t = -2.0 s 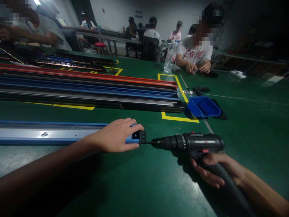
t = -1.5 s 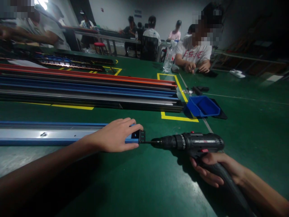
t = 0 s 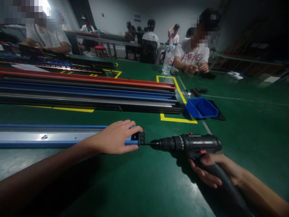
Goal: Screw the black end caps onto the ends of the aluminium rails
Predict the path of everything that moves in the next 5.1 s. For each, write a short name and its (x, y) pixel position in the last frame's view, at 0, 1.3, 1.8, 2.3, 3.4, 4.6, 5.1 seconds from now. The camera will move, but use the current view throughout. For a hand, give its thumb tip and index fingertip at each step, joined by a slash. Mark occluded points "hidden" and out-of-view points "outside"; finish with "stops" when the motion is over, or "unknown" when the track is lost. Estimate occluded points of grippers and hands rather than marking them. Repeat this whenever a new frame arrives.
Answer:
left hand: (137, 146)/(141, 135) (141, 140)/(141, 135) stops

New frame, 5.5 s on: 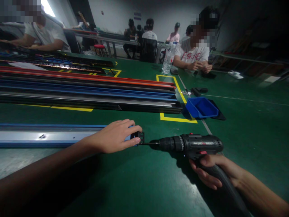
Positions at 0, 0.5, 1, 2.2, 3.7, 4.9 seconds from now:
black cordless drill: (198, 146) (197, 146) (197, 146) (198, 146) (195, 147) (231, 129)
left hand: (139, 140)/(140, 135) (139, 140)/(140, 135) (139, 140)/(140, 134) (139, 140)/(140, 135) (139, 139)/(142, 134) (167, 139)/(168, 142)
right hand: (203, 163)/(194, 168) (203, 162)/(193, 167) (203, 163)/(195, 168) (203, 162)/(195, 168) (202, 163)/(191, 168) (233, 145)/(219, 140)

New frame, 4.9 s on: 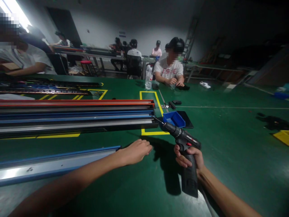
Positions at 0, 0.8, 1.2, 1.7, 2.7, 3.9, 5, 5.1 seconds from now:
black cordless drill: (185, 140) (167, 154) (162, 154) (161, 155) (161, 155) (161, 145) (164, 142) (164, 142)
small screw: hidden hidden (110, 150) (109, 151) (111, 150) (120, 135) (122, 141) (122, 141)
left hand: (147, 152)/(147, 154) (116, 156)/(118, 156) (109, 146)/(110, 150) (106, 144)/(106, 150) (109, 148)/(109, 150) (106, 139)/(112, 129) (122, 143)/(118, 148) (121, 143)/(117, 148)
right hand: (187, 151)/(178, 149) (171, 168)/(160, 174) (163, 168)/(155, 174) (163, 168)/(154, 174) (164, 168)/(154, 173) (166, 158)/(156, 159) (169, 154)/(159, 154) (169, 153)/(160, 154)

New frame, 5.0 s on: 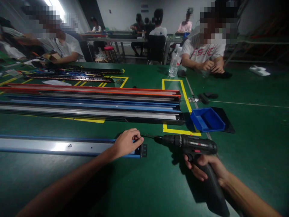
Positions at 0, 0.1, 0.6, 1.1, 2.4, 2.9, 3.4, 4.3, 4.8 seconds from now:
small screw: (142, 136) (143, 136) (145, 142) hidden hidden hidden hidden hidden hidden

